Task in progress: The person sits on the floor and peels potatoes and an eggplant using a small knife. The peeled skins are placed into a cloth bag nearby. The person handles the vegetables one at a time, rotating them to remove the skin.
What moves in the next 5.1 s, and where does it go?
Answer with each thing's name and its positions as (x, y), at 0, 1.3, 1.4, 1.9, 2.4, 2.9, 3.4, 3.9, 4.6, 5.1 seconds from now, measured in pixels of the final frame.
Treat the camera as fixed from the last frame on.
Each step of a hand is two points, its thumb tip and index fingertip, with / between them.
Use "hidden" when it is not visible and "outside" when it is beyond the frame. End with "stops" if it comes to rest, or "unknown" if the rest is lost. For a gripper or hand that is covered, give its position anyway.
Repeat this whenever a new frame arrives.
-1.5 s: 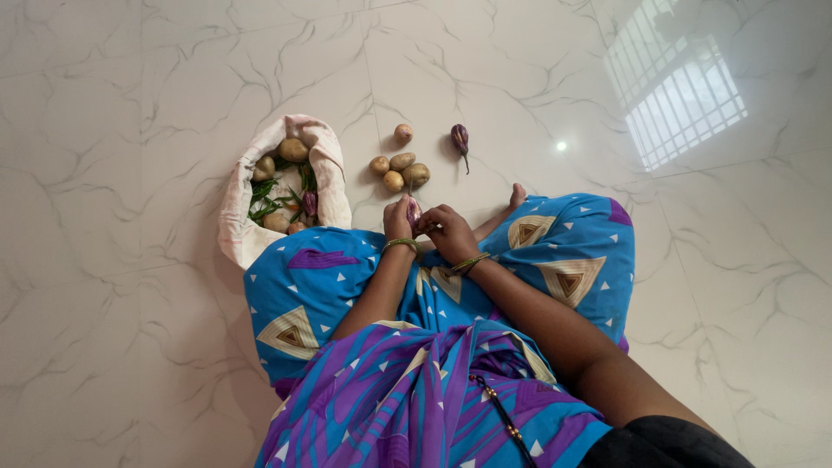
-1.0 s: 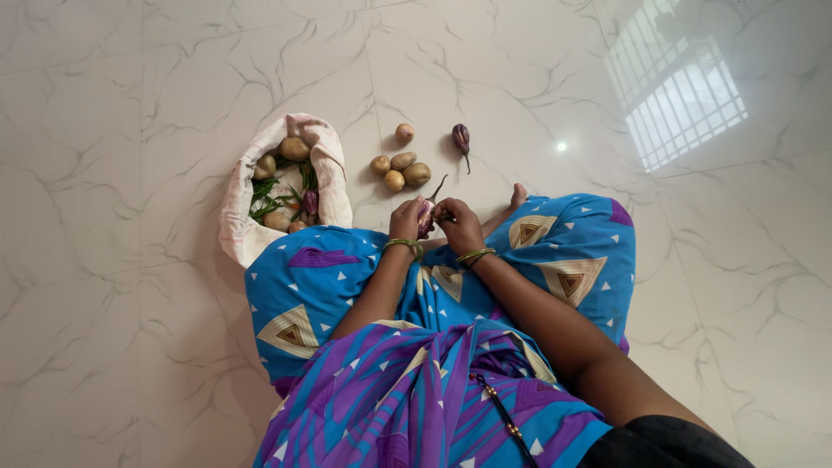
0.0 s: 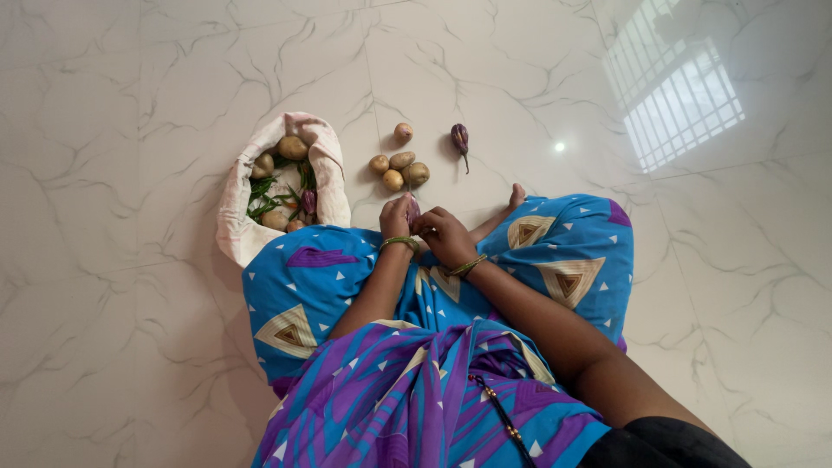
left hand: (406, 194)/(407, 203) (419, 194)/(423, 203) (426, 195)/(430, 205) (413, 191)/(416, 203) (415, 193)/(413, 202) (422, 195)/(425, 206) (422, 193)/(411, 202) (423, 195)/(422, 205) (421, 195)/(425, 209) (415, 192)/(408, 200)
right hand: (423, 232)/(416, 226) (433, 215)/(434, 206) (439, 210)/(439, 200) (427, 220)/(428, 211) (428, 222)/(429, 210) (434, 216)/(436, 206) (427, 224)/(429, 212) (434, 216)/(436, 207) (435, 216)/(438, 207) (422, 230)/(424, 220)

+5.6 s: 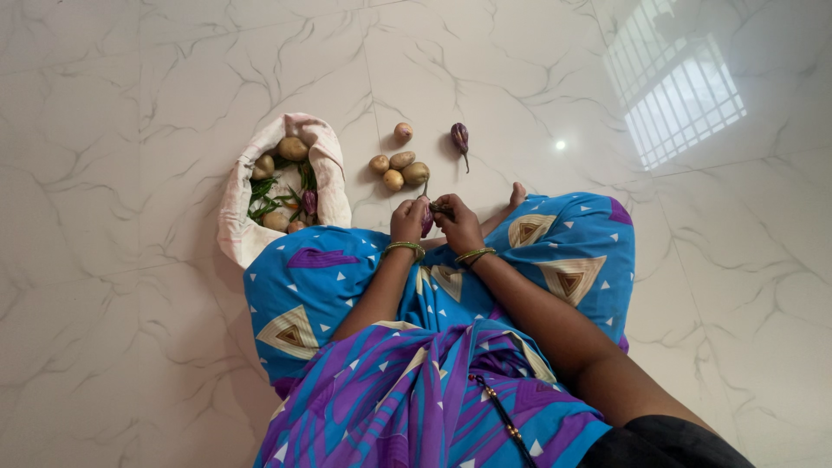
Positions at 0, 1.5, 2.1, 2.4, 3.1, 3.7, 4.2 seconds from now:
small dark green scraping tool: (441, 208) (429, 224) (443, 213) (439, 210) (438, 214) (430, 224) (439, 215)
left hand: (423, 198)/(426, 211) (409, 193)/(409, 203) (424, 197)/(431, 206) (424, 195)/(427, 204) (417, 192)/(425, 205) (409, 193)/(409, 202) (419, 197)/(424, 204)
right hand: (436, 215)/(437, 205) (422, 230)/(423, 220) (436, 214)/(437, 204) (431, 215)/(433, 206) (432, 219)/(434, 209) (422, 230)/(424, 218) (431, 220)/(433, 211)

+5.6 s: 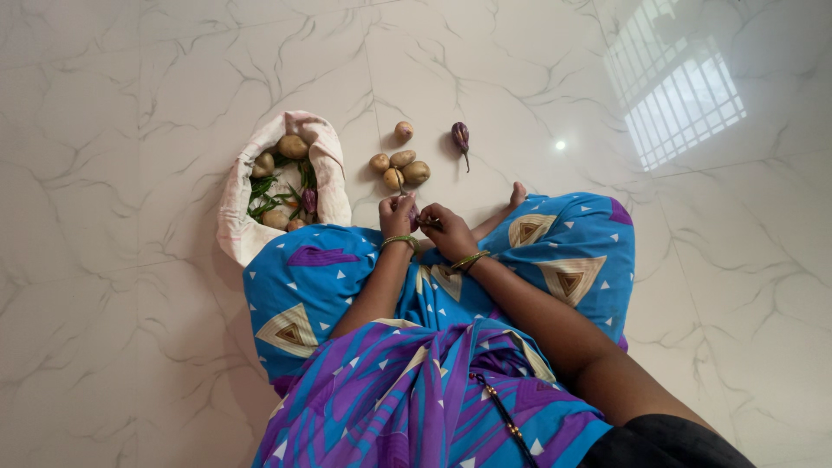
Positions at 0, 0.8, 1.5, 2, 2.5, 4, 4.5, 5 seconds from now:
small dark green scraping tool: (429, 222) (442, 212) (431, 222) (433, 222) (435, 222) (439, 212) (431, 221) (445, 208)
left hand: (410, 193)/(402, 199) (428, 201)/(429, 204) (407, 191)/(410, 199) (391, 195)/(399, 198) (395, 194)/(404, 193) (416, 194)/(426, 206) (414, 193)/(409, 198) (425, 196)/(428, 208)
right hand: (422, 229)/(423, 219) (434, 216)/(436, 209) (423, 228)/(426, 216) (421, 235)/(413, 227) (427, 225)/(429, 217) (436, 214)/(436, 205) (425, 227)/(425, 216) (440, 214)/(439, 203)

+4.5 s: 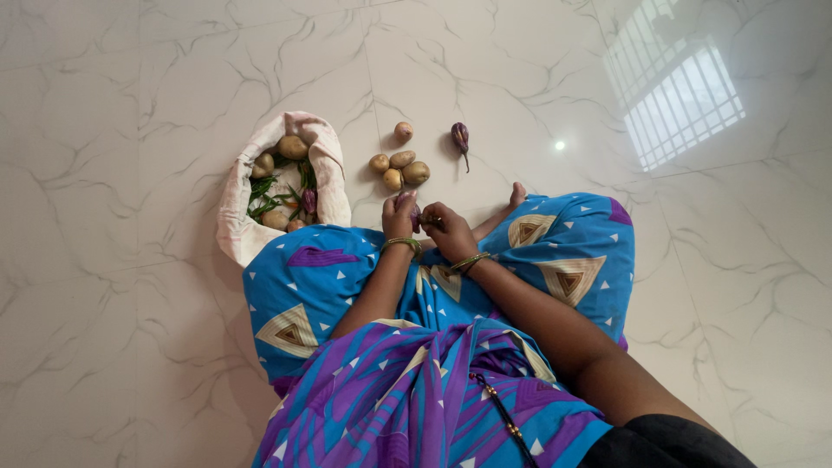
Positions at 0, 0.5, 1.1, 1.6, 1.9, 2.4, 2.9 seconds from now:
small dark green scraping tool: (430, 221) (444, 208) (432, 219) (441, 212) (428, 222) (443, 208) (433, 213)
left hand: (413, 193)/(409, 198) (425, 196)/(427, 208) (412, 193)/(410, 199) (428, 198)/(425, 203) (409, 191)/(400, 195) (422, 193)/(423, 207) (417, 192)/(415, 200)
right hand: (424, 227)/(425, 216) (439, 214)/(439, 203) (424, 227)/(424, 217) (436, 215)/(436, 203) (422, 227)/(424, 218) (439, 212)/(438, 201) (427, 220)/(429, 210)

